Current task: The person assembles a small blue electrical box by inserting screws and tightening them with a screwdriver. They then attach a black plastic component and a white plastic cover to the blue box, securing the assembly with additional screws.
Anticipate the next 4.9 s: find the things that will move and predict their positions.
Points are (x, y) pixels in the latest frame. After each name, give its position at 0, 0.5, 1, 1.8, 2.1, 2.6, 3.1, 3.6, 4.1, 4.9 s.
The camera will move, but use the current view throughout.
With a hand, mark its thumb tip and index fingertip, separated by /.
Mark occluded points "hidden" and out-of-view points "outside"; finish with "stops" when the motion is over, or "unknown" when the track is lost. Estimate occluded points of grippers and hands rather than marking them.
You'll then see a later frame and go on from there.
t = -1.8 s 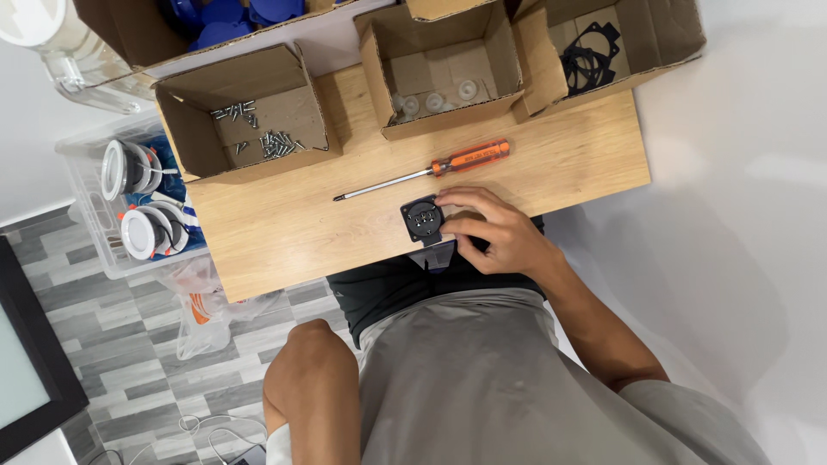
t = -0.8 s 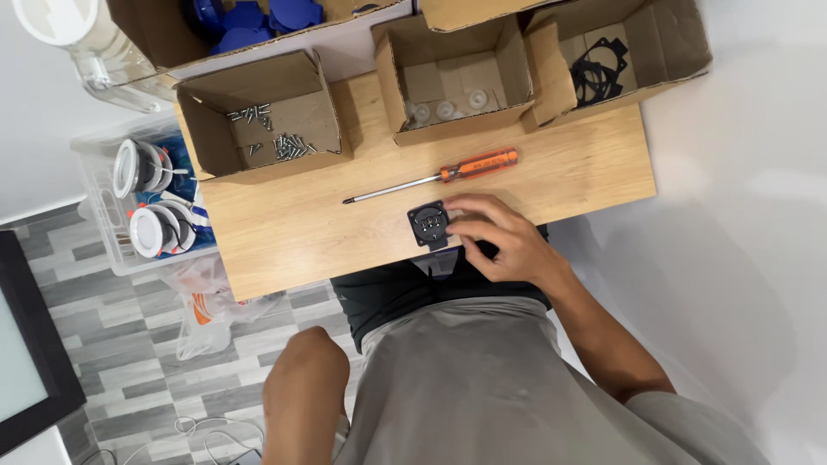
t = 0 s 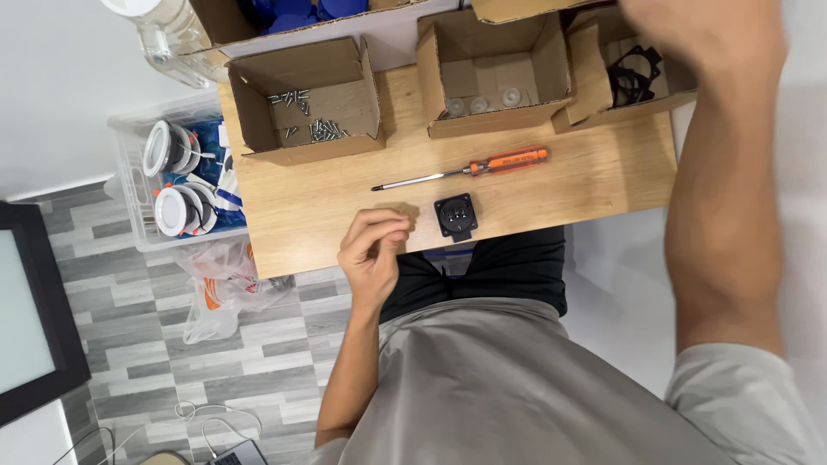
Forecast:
blue socket cover with black back: (456, 216) (456, 216) (451, 218) (392, 229) (399, 222) (436, 217) (458, 216) stops
left hand: (408, 235)/(412, 232) (479, 256)/(454, 207) (468, 251)/(444, 205) (427, 265)/(385, 211) (427, 261)/(383, 200) (452, 258)/(424, 204) (465, 246)/(458, 204) (465, 250)/(460, 207) stops

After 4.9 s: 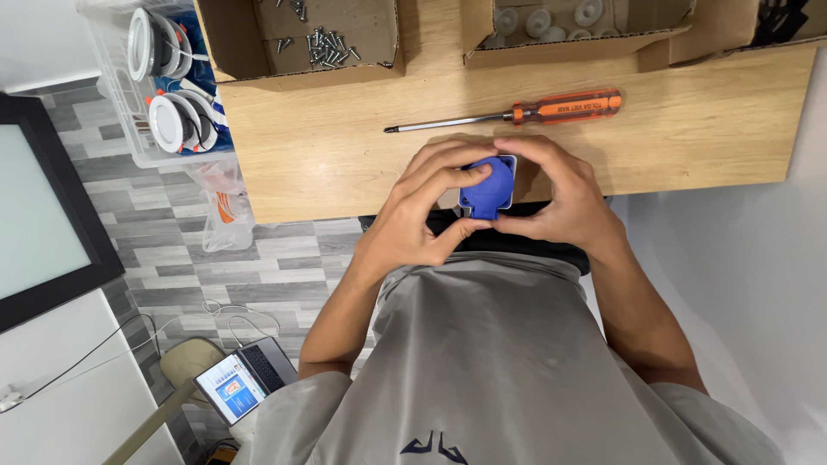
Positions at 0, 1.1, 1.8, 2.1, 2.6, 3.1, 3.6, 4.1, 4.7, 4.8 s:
blue socket cover with black back: (486, 186) (488, 183) (491, 179) (490, 178) (489, 191) (488, 194) (476, 201) (478, 207) (479, 222) (479, 225)
white plastic housing box: (512, 181) (490, 202) (495, 195) (482, 202) (486, 180) (493, 181) (483, 184) (487, 179) (487, 190) (487, 190)
small white round plastic cap: hidden hidden hidden outside (579, 152) (561, 182) (522, 200) stops
left hand: (497, 225)/(495, 176) (502, 227)/(492, 179) (508, 221)/(494, 177) (515, 219)/(490, 176) (501, 226)/(476, 198) (503, 225)/(494, 177) (502, 231)/(469, 183) (504, 232)/(469, 189) (504, 238)/(471, 213) (503, 239)/(470, 221)
right hand: (485, 219)/(502, 146) (566, 9)/(596, 15) (536, 32)/(519, 21) (560, 2)/(526, 2) (577, 174)/(591, 164) (556, 200)/(565, 179) (523, 212)/(529, 197) stops

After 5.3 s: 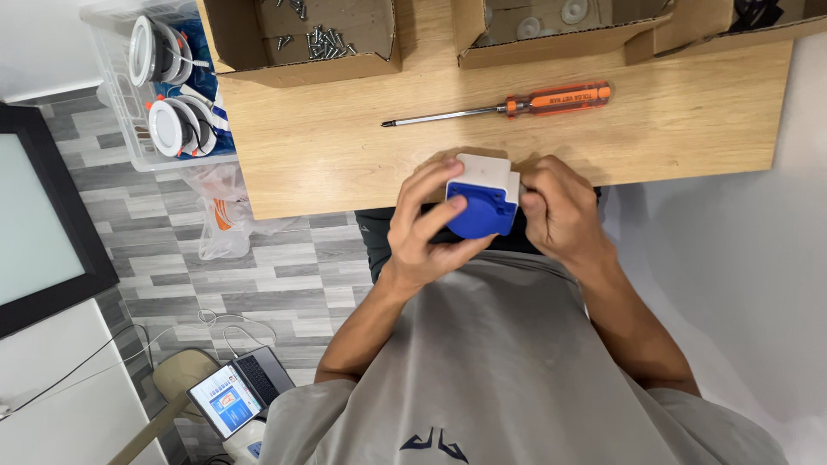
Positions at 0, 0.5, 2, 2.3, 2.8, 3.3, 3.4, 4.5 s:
blue socket cover with black back: (479, 211) (470, 198) (478, 213) (480, 246) (468, 218) (511, 238) (521, 236) (477, 183)
white plastic housing box: (486, 174) (484, 170) (459, 190) (471, 208) (465, 201) (494, 208) (502, 208) (464, 170)
small white round plastic cap: (522, 191) (511, 203) hidden hidden (516, 210) hidden hidden hidden
left hand: (504, 225)/(470, 207) (492, 229)/(465, 177) (506, 255)/(478, 201) (496, 270)/(477, 251) (498, 265)/(450, 205) (512, 259)/(515, 252) (525, 260)/(532, 262) (506, 222)/(474, 179)
right hand: (526, 199)/(520, 195) (500, 222)/(519, 205) (522, 214)/(517, 218) (532, 205)/(513, 245) (506, 238)/(522, 200) (547, 177)/(534, 226) (551, 172)/(544, 219) (560, 120)/(570, 98)

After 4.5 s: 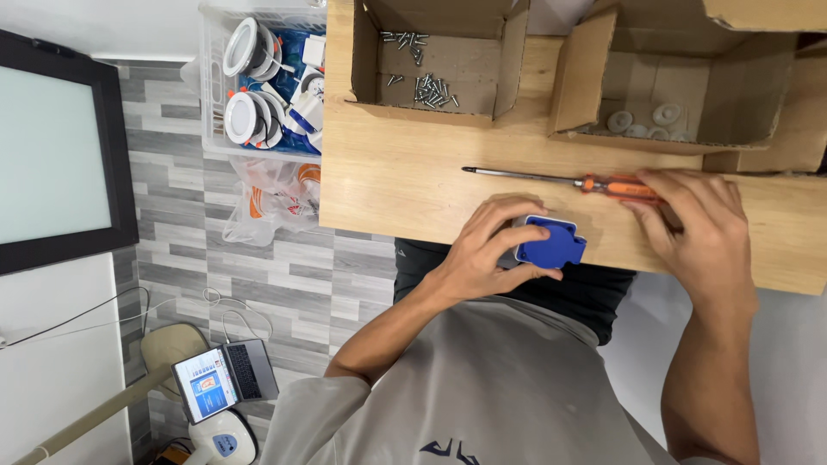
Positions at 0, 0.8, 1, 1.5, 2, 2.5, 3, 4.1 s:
blue socket cover with black back: (550, 243) (546, 232) (549, 227) (545, 215) (548, 216) (548, 212) stops
white plastic housing box: (540, 229) (532, 211) (533, 206) (525, 195) (533, 198) (535, 196) (539, 219) (539, 219)
orange-handled screwdriver: (581, 183) (592, 95) (524, 40) (514, 62) (507, 76) (597, 104) (720, 231) (697, 284)
small silver screw: hidden hidden hidden hidden hidden (459, 62) (504, 148) (545, 234)
left hand: (564, 283)/(548, 239) (564, 267)/(539, 221) (565, 258)/(543, 215) (559, 245)/(543, 203) (562, 248)/(547, 204) (565, 244)/(545, 201) (489, 205)/(471, 174) (543, 231)/(551, 237)
right hand: (630, 201)/(644, 185) (715, 161)/(679, 140) (622, 110)/(660, 78) (609, 109)/(642, 89) (559, 117)/(580, 92) (697, 164)/(733, 136) outside (767, 315)/(768, 274)

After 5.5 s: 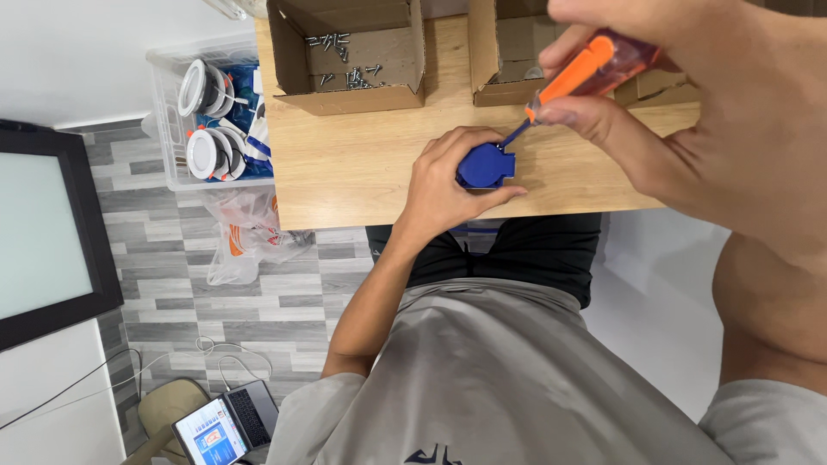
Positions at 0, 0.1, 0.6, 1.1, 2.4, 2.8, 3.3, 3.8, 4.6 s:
orange-handled screwdriver: (549, 101) (547, 100) (546, 97) (546, 89) (551, 120) (547, 114) (550, 114) (545, 116) (544, 144)
right hand: (542, 101)/(571, 17) (552, 95)/(564, 44) (514, 98)/(571, 95) (498, 130)/(549, 27) (593, 122)/(541, 23) (520, 132)/(553, 24) (508, 153)/(572, 45) (538, 141)/(558, 33) (600, 151)/(526, 90)

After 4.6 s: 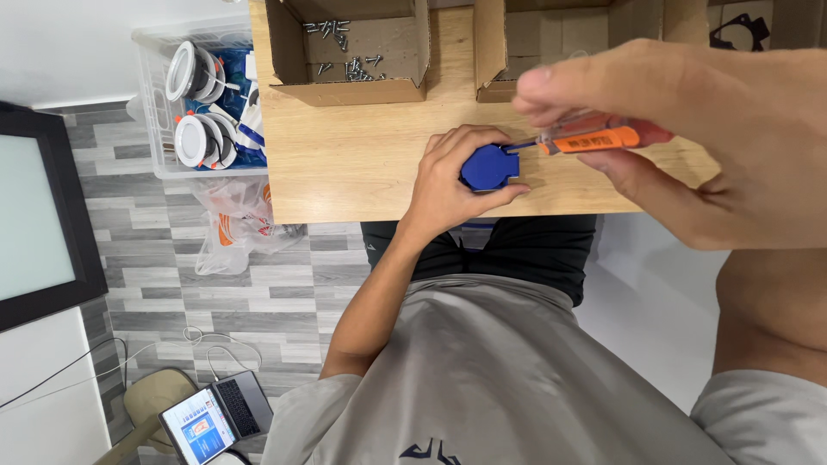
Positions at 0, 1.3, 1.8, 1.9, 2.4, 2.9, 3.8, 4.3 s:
orange-handled screwdriver: (558, 141) (543, 120) (545, 113) (541, 118) (546, 126) (546, 123) (546, 123) (552, 139)
right hand: (616, 149)/(544, 82) (534, 123)/(531, 44) (503, 159)/(555, 64) (556, 123)/(542, 57) (515, 158)/(561, 55) (470, 152)/(554, 76) (501, 152)/(557, 82) (542, 163)/(594, 102)

